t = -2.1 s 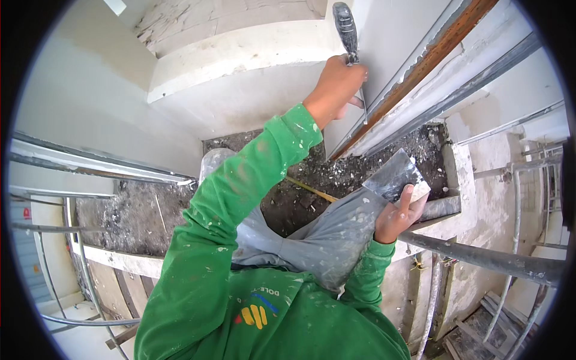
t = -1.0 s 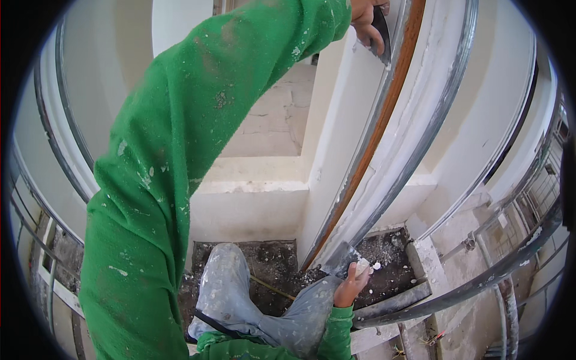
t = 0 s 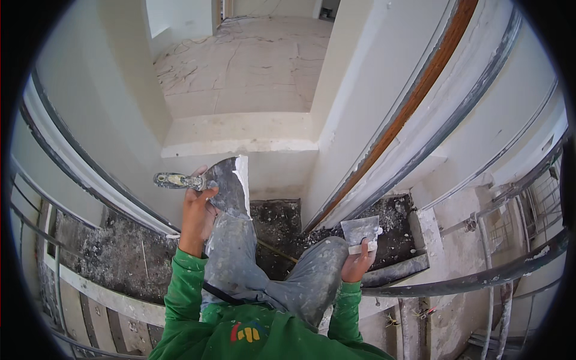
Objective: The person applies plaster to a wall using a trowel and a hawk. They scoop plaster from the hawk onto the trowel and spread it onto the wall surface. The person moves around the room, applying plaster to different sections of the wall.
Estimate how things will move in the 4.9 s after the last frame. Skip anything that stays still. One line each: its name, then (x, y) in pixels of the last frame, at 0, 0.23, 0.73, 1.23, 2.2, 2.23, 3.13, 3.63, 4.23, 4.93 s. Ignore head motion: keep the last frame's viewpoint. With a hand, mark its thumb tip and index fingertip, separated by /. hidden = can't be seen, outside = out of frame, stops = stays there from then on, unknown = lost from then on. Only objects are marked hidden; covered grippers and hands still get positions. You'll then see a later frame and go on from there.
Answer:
wide putty knife with black and yellow handle: (212, 184) (227, 204) (201, 158) (235, 204) (249, 184) (250, 184) (274, 265) (267, 224) (259, 230) (205, 226)
rectangular steel scraper blade: (361, 234) (360, 242) (346, 249) (328, 234) (351, 231) (346, 228) (314, 236) (330, 232) (361, 261) (346, 255)
left hand: (211, 189)/(206, 168) (219, 200)/(226, 190) (196, 163)/(188, 152) (205, 198)/(217, 196) (242, 219)/(247, 199) (242, 217)/(248, 199) (258, 270)/(275, 266) (254, 231)/(268, 209) (251, 252)/(259, 240) (199, 218)/(194, 203)
right hand: (367, 242)/(369, 237) (366, 250)/(368, 243) (351, 257)/(356, 257) (334, 244)/(341, 248) (349, 235)/(349, 234) (342, 234)/(342, 231) (311, 226)/(324, 219) (343, 237)/(338, 229) (370, 270)/(377, 258) (341, 267)/(359, 252)

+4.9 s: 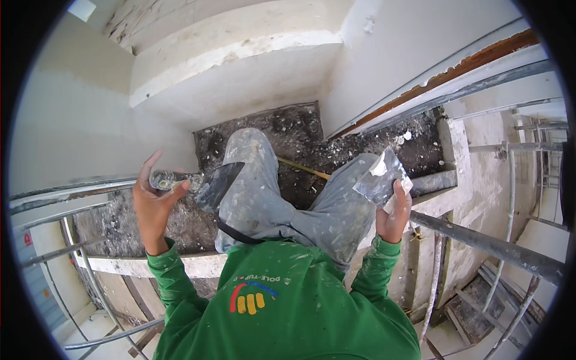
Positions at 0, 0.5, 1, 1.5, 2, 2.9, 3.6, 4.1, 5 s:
wide putty knife with black and yellow handle: (200, 184) (212, 183) (299, 124) (309, 123) (315, 117) (333, 82) (383, 37) (311, 2) (280, 167)
rectangular steel scraper blade: (383, 181) (391, 180) (413, 205) (416, 204) (411, 201) (401, 199) (398, 204) (401, 202) (379, 170)
left hand: (188, 178)/(176, 160) (220, 185)/(214, 175) (301, 122)/(296, 125) (312, 121)/(307, 122) (320, 119)/(318, 120) (342, 86)/(341, 85) (388, 22)/(383, 30) (330, 9)/(327, 14) (273, 174)/(303, 163)
right hand: (378, 197)/(398, 177) (388, 200)/(404, 181) (424, 215)/(426, 204) (414, 213)/(433, 203) (416, 209)/(424, 199) (409, 209)/(419, 196) (413, 212)/(411, 201) (396, 218)/(415, 204) (373, 201)/(372, 192)

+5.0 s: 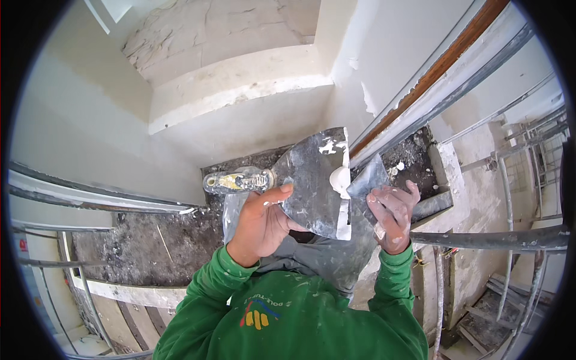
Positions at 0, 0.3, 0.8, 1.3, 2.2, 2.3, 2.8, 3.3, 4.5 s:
wide putty knife with black and yellow handle: (286, 183) (241, 147) (176, 174) (267, 194) (333, 100) (336, 97) (356, 145) (321, 203) (322, 222)
rectangular steel scraper blade: (369, 184) (376, 190) (356, 194) (388, 207) (390, 201) (390, 200) (386, 198) (398, 200) (385, 201)
left hand: (281, 188)/(305, 180) (242, 163)/(259, 140) (174, 198)/(167, 161) (274, 202)/(280, 193) (341, 96)/(337, 77) (344, 96)/(340, 76) (360, 151)/(361, 121) (333, 202)/(329, 179) (318, 232)/(328, 207)
right hand: (367, 213)/(365, 202) (370, 212)/(368, 202) (348, 212)/(341, 212) (390, 222)/(401, 208) (393, 205)/(407, 203) (393, 206)/(407, 201) (392, 203)/(397, 200) (403, 206)/(408, 204) (393, 192)/(388, 184)

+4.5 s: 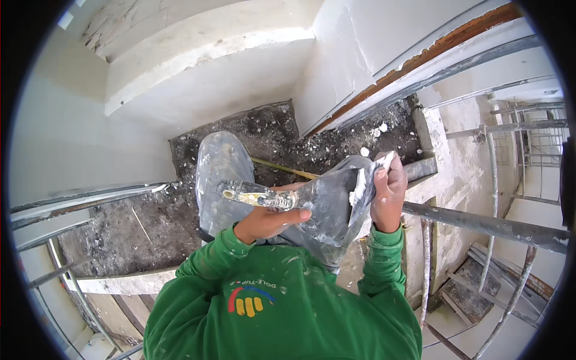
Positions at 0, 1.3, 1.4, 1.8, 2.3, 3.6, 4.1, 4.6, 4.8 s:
wide putty knife with black and yellow handle: (304, 200) (329, 68) (343, 50) (388, 49) (212, 120) (307, 72) (321, 91) (346, 152) (289, 148)
rectangular steel scraper blade: (376, 175) (379, 178) (376, 169) (369, 163) (361, 158) (375, 168) (376, 169) (381, 171) (383, 172)
left hand: (300, 212)/(310, 181) (335, 72)/(334, 74) (349, 57)/(347, 61) (384, 6)/(380, 19) (237, 163)/(226, 122) (312, 73)/(313, 47) (327, 91)/(328, 66) (352, 161)/(351, 132) (300, 148)/(290, 126)
right hand: (387, 167)/(380, 156) (375, 178)/(378, 166) (374, 176)/(378, 164) (367, 169)/(372, 156) (357, 180)/(358, 180) (378, 167)/(388, 163) (382, 167)/(386, 167) (389, 171)/(390, 170) (394, 173)/(393, 172)

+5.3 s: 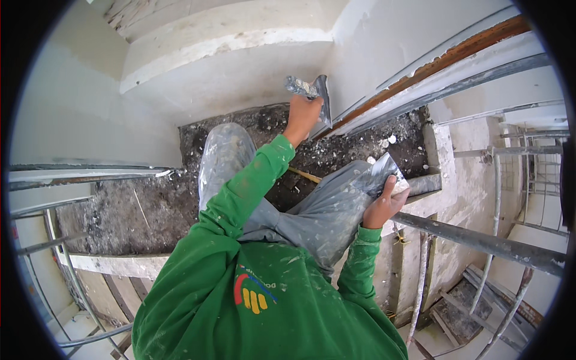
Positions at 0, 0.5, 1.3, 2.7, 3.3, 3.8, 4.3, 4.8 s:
wide putty knife with black and yellow handle: (315, 94) (363, 50) outside (250, 110) (293, 130) (304, 122) (338, 81) (403, 27)
rectangular steel scraper blade: (385, 175) (384, 174) (409, 175) (396, 177) (385, 186) (383, 182) (373, 173) (377, 174)
left hand: (322, 99)/(320, 100) (367, 58)/(365, 61) unknown
right hand: (395, 176)/(395, 177) (392, 174)/(397, 172) (414, 189)/(419, 185) (402, 171)/(410, 168) (386, 181)/(395, 184) (386, 176)/(396, 178) (376, 170)/(389, 169) (376, 172)/(392, 172)

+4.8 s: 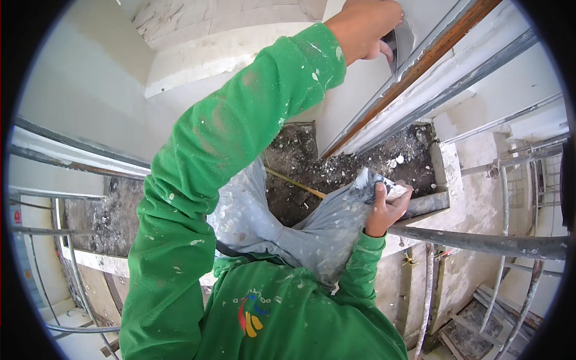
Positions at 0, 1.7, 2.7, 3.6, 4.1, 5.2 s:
wide putty knife with black and yellow handle: (392, 40) hidden (265, 140) (306, 141) (311, 138) (365, 38)
rectangular steel scraper blade: (379, 184) (386, 159) (441, 200) (436, 226) (432, 220) (411, 213)
right hand: (378, 182)/(394, 183) (397, 167)/(399, 165) (404, 207)/(401, 210) (436, 240)/(437, 233) (431, 232)/(433, 222) (409, 221)/(411, 221)

